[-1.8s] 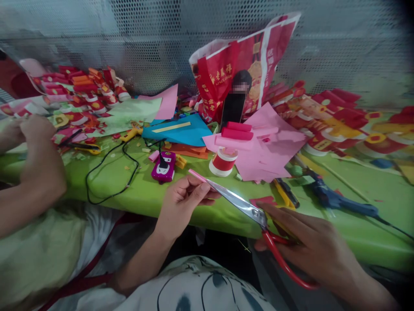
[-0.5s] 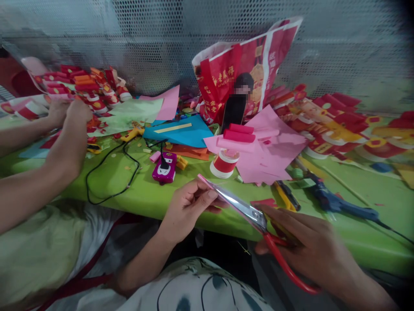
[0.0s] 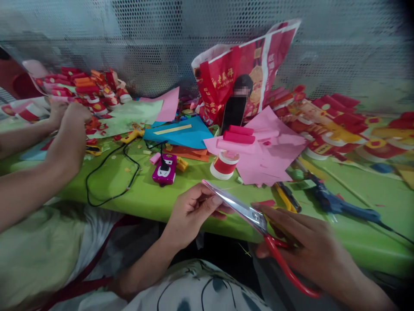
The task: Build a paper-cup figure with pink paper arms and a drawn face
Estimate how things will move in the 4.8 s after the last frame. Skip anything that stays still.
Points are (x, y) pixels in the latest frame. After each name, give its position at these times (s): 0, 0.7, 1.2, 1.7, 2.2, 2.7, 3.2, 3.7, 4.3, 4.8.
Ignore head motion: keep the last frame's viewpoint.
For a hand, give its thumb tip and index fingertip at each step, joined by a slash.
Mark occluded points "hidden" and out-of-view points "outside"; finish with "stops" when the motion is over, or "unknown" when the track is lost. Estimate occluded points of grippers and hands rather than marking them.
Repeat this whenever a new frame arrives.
red and yellow handled scissors: (264, 229) (265, 229) (264, 228) (265, 224) (253, 208) (230, 202) (234, 206) stops
thin pink paper strip: (223, 201) (223, 203) (227, 205) (233, 211) (215, 201) (223, 203) (223, 194) (228, 198) (231, 201) (228, 203)
left hand: (221, 196)/(221, 200) (224, 197)/(223, 202) (227, 201)/(228, 204) (226, 201)/(227, 205) (196, 181)/(194, 187) (203, 181)/(199, 188) (210, 182)/(206, 187) (229, 196)/(229, 197) (219, 190)/(219, 190) unknown
right hand: (258, 240)/(256, 209) (257, 237)/(255, 208) (257, 236)/(255, 208) (255, 237)/(255, 206) (261, 215)/(250, 199) (244, 213)/(231, 197) (244, 220)/(242, 201) (245, 210)/(240, 210) (254, 215)/(246, 217) (257, 226)/(248, 220)

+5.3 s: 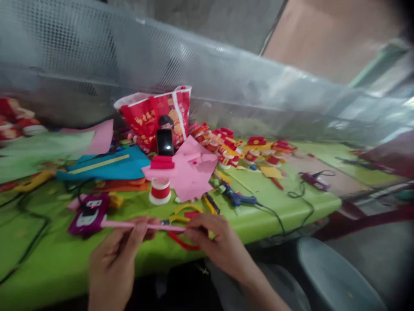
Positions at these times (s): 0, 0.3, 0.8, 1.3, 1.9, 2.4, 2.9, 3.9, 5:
thin pink paper strip: (148, 226) (147, 222) (150, 220) (159, 219) (163, 216) (164, 209) (173, 211) (153, 211) (157, 211)
right hand: (184, 230)/(184, 236) (186, 224)/(184, 225) (186, 220)/(185, 206) (184, 217)/(184, 213) (191, 212)/(191, 207) (199, 210)/(198, 206) (208, 219)/(207, 215) (192, 233)/(182, 231) (239, 199)/(240, 192)

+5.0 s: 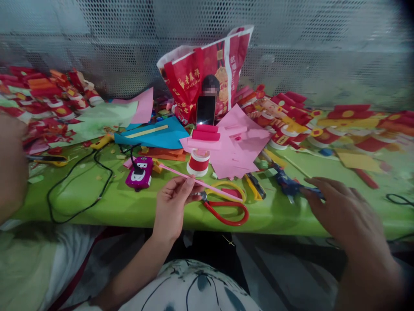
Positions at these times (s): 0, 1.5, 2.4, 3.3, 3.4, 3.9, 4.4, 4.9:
thin pink paper strip: (200, 182) (189, 227) (202, 184) (202, 184) (202, 184) (202, 184) (206, 182) (207, 182)
left hand: (194, 179)/(194, 178) (211, 202)/(219, 185) (199, 185)/(197, 184) (198, 183)/(197, 184) (198, 183)/(197, 184) (199, 184)/(198, 185) (180, 177)/(182, 173) (181, 175)/(181, 176)
right hand: (302, 188)/(302, 180) (235, 199)/(224, 190) (235, 196)/(230, 194) (236, 196)/(234, 191) (238, 196)/(235, 191) (241, 196)/(236, 193) (246, 191)/(242, 190) (245, 190)/(242, 191)

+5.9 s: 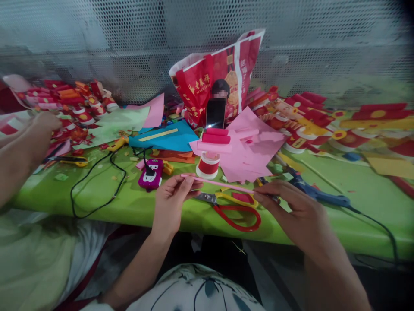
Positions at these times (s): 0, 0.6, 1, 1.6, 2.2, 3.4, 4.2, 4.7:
thin pink paper strip: (218, 183) (218, 185) (224, 187) (224, 191) (233, 184) (217, 175) (221, 181) (219, 179)
blue hot glue gun: (313, 193) (313, 193) (313, 193) (313, 193) (313, 193) hidden (298, 217) (290, 212)
left hand: (193, 177)/(194, 175) (194, 180)/(194, 174) (196, 189)/(208, 182) (197, 190)/(204, 188) (194, 184)/(197, 186) (210, 176)/(210, 180) (219, 180)/(219, 185) (215, 178)/(215, 183)
right hand: (257, 194)/(255, 193) (258, 195)/(256, 194) (261, 195)/(257, 193) (263, 196)/(261, 195) (340, 186)/(341, 183) unknown

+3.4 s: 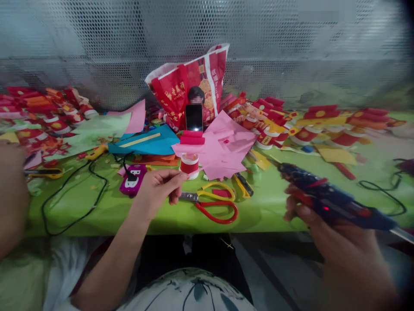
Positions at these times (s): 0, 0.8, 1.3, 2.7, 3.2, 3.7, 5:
blue hot glue gun: hidden (256, 201) (252, 198) (250, 196) (252, 194) (257, 192) (250, 199)
left hand: (187, 175)/(188, 179) (195, 177)/(196, 182) (192, 176)/(193, 181) (190, 175)/(189, 182) (189, 175)/(187, 184) (189, 175)/(185, 184) (189, 175)/(188, 182)

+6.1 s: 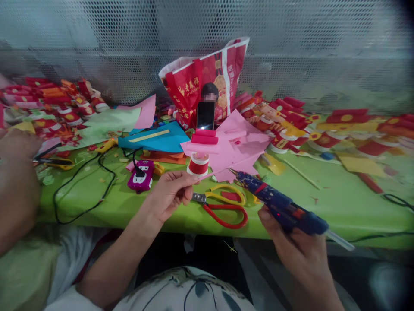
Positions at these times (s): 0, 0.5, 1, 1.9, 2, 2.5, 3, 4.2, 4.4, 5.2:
thin pink paper strip: (211, 174) (213, 174) (214, 174) (208, 176) (208, 176) (208, 174) (231, 176) (226, 177) (237, 163) (240, 147)
blue hot glue gun: (281, 206) (289, 202) (294, 203) (263, 211) (262, 210) (278, 214) (292, 198) (293, 189) stops
left hand: (201, 177)/(197, 184) (201, 177)/(200, 184) (200, 177)/(199, 183) (201, 176)/(199, 182) (201, 176)/(199, 182) (199, 175)/(196, 182) (199, 184)/(195, 193) (199, 176)/(200, 177) (194, 166)/(192, 147) (188, 143)/(189, 133)
right hand: (259, 209)/(261, 213) (266, 206)/(266, 209) (268, 207)/(270, 208) (246, 219)/(247, 212) (246, 219)/(246, 212) (264, 230)/(272, 202) (297, 209)/(297, 191) (266, 181)/(257, 177) (290, 176)/(283, 173) (292, 163)/(286, 158)

